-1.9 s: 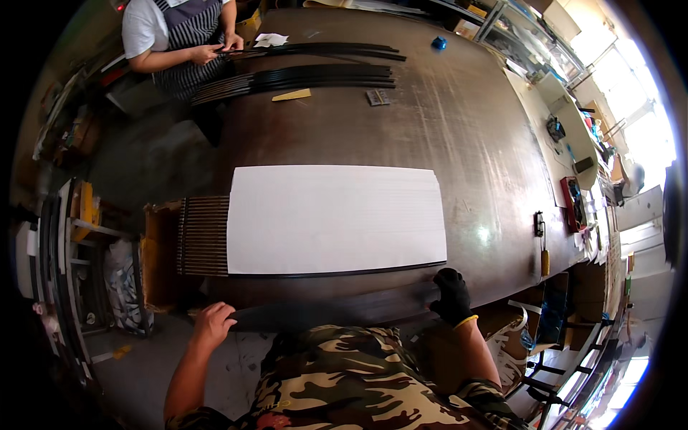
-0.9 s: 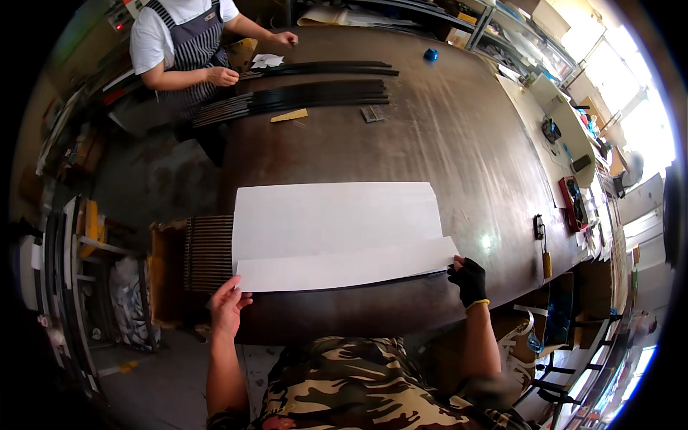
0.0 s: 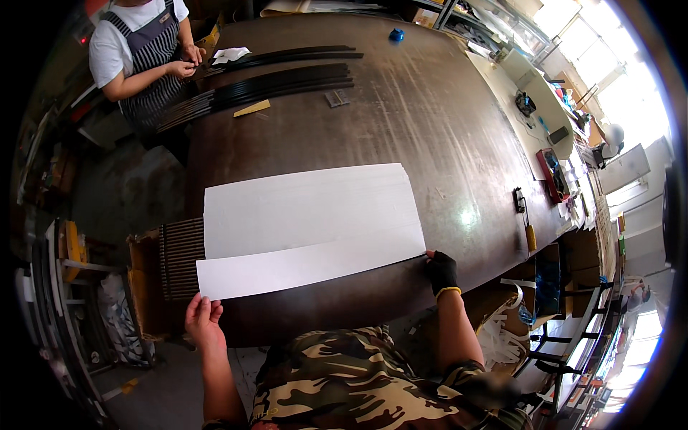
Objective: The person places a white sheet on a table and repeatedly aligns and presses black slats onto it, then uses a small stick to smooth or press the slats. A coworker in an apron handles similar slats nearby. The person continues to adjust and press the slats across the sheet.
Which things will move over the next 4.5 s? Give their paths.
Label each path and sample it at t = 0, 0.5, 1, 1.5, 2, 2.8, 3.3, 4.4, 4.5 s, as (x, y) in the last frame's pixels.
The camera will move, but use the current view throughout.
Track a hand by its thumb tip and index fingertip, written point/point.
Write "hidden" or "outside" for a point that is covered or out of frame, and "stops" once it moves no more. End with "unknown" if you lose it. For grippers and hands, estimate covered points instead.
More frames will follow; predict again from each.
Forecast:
left hand: (203, 300)/(199, 293) (205, 298)/(202, 293) (217, 291)/(211, 288) (219, 292)/(214, 291) (218, 294)/(207, 294) (259, 266)/(239, 235) (263, 264)/(239, 238) (245, 289)/(229, 257) (247, 288)/(230, 257)
right hand: (428, 260)/(426, 252) (427, 254)/(429, 255) (429, 249)/(432, 252) (430, 248)/(434, 253) (431, 248)/(434, 254) (314, 272)/(320, 234) (380, 249)/(394, 219) (401, 231)/(418, 205) (393, 232)/(410, 205)

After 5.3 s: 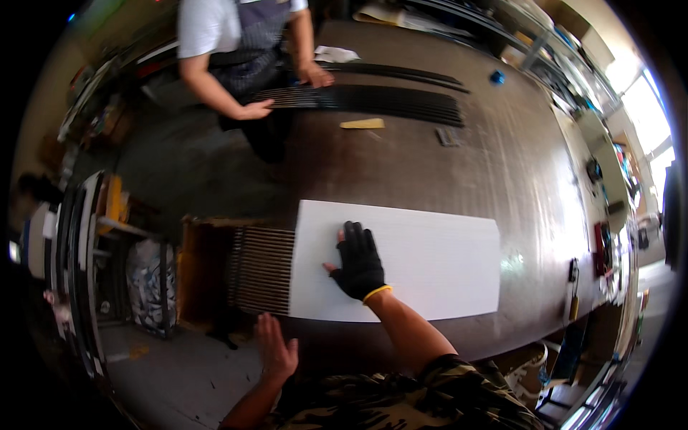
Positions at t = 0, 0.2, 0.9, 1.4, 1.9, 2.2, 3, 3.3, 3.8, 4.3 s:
left hand: (296, 340)/(276, 319) (287, 340)/(264, 317) (305, 344)/(280, 319) (300, 338)/(276, 313) (280, 338)/(257, 313) (292, 339)/(267, 314) (294, 335)/(272, 311) (282, 337)/(261, 312) (296, 337)/(272, 311) (294, 332)/(276, 307)
right hand: (330, 265)/(347, 230) (426, 258)/(448, 230) (332, 251)/(346, 217) (301, 255)/(313, 220) (474, 248)/(492, 228) (444, 250)/(463, 227) (308, 290)/(323, 255) (444, 279)/(468, 253) (458, 286)/(481, 270) (277, 299)/(290, 267)

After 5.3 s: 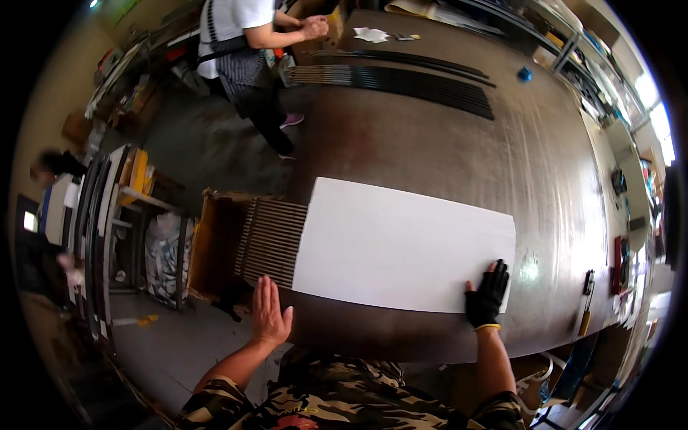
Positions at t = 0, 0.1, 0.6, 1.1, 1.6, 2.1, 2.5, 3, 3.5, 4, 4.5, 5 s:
black adhesive strip with rod: (403, 292) (403, 292) (403, 292) (403, 292) (400, 290) (410, 318) (394, 326) (396, 325) (398, 323) (400, 323) (397, 323) (346, 314)
left hand: (289, 310)/(272, 283) (293, 311)/(275, 284) (307, 310)/(288, 284) (271, 300)/(260, 278) (253, 264)/(257, 275) (257, 293)/(258, 304) (268, 311)/(265, 304) (290, 313)/(287, 311) stops
right hand: (470, 284)/(496, 262) (449, 278)/(476, 253) (292, 230)/(301, 199) (273, 270)/(277, 243) (418, 308)/(403, 315) (406, 329)/(411, 333) (317, 325)/(325, 309) (322, 314)/(326, 313) (323, 312)/(336, 311) (326, 312)/(336, 309) (319, 312)/(325, 312) (439, 310)/(435, 316)

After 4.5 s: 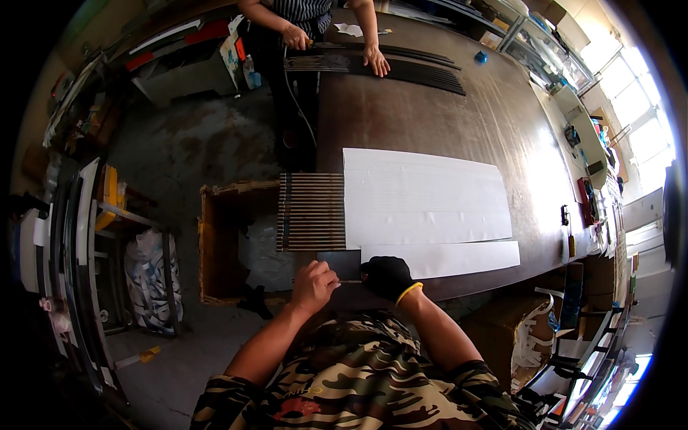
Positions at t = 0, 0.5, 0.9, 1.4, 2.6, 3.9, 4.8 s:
black adhesive strip with rod: (443, 259) (399, 263) (447, 263) (420, 253) (447, 256) (442, 261) (440, 262)
white backing paper strip: hidden (433, 252) (563, 291) (585, 339) hidden hidden hidden
yellow-handled tool: (569, 230) (569, 230) (569, 230) (569, 230) (512, 295) (535, 274) (531, 264)
left hand: (338, 284)/(333, 284) (338, 284)/(334, 284) (309, 285)/(308, 283) (306, 284)/(306, 265) (301, 279)/(303, 262) (290, 290)/(293, 283) (285, 290)/(289, 284)
right hand: (364, 276)/(368, 276) (462, 249)/(461, 255) (608, 318)/(612, 320) (558, 355)/(562, 352) (496, 316)/(500, 314) (532, 281)/(533, 289) (527, 278)/(529, 281)

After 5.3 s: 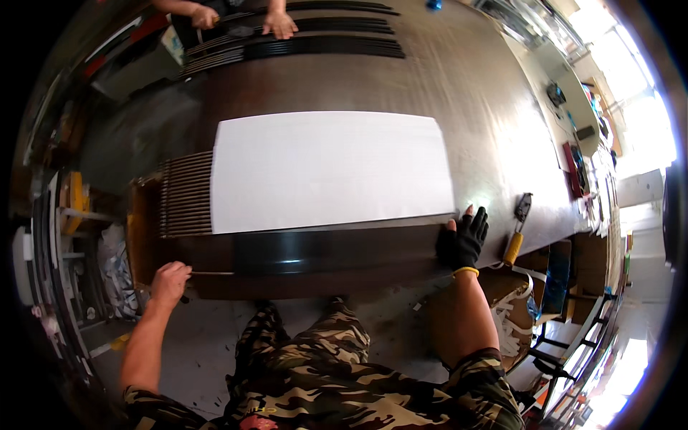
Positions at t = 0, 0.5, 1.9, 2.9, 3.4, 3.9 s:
black adhesive strip with rod: (349, 246) (335, 252) (324, 232) (297, 78) (300, 68) (300, 68)
left hand: (188, 276)/(190, 271) (202, 278)/(205, 277) (206, 246)/(202, 237) (194, 111)/(196, 101) (171, 244)/(174, 261) (180, 232)/(187, 244)
right hand: (451, 224)/(473, 207) (267, 240)/(284, 213) (405, 231)/(415, 238) (321, 98)/(339, 77) (383, 233)/(378, 242) (361, 219)/(356, 232)

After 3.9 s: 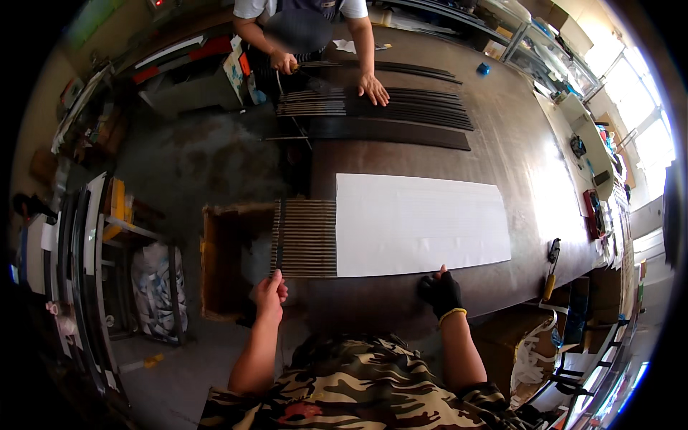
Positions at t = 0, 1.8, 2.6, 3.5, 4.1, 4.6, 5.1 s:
black adhesive strip with rod: (426, 256) (404, 286) (391, 276) (420, 280) (432, 282) (435, 283) (423, 284)
white backing paper strip: hidden (449, 273) (538, 367) hidden hidden hidden hidden
yellow-handled tool: (552, 269) (552, 269) (552, 269) (376, 335) (534, 299) (411, 330) (544, 274)
left hand: (277, 269)/(280, 281) (328, 310)/(325, 308) (283, 307)/(284, 303) (307, 302)/(304, 299) (298, 308)/(295, 303) (302, 308)/(298, 301) (288, 310)/(286, 305)
right hand: (444, 265)/(440, 276) (468, 290)/(467, 289) (539, 350)/(546, 351) (376, 347)/(383, 337) (521, 311)/(521, 318) (394, 341)/(401, 332) (535, 288)/(545, 287)

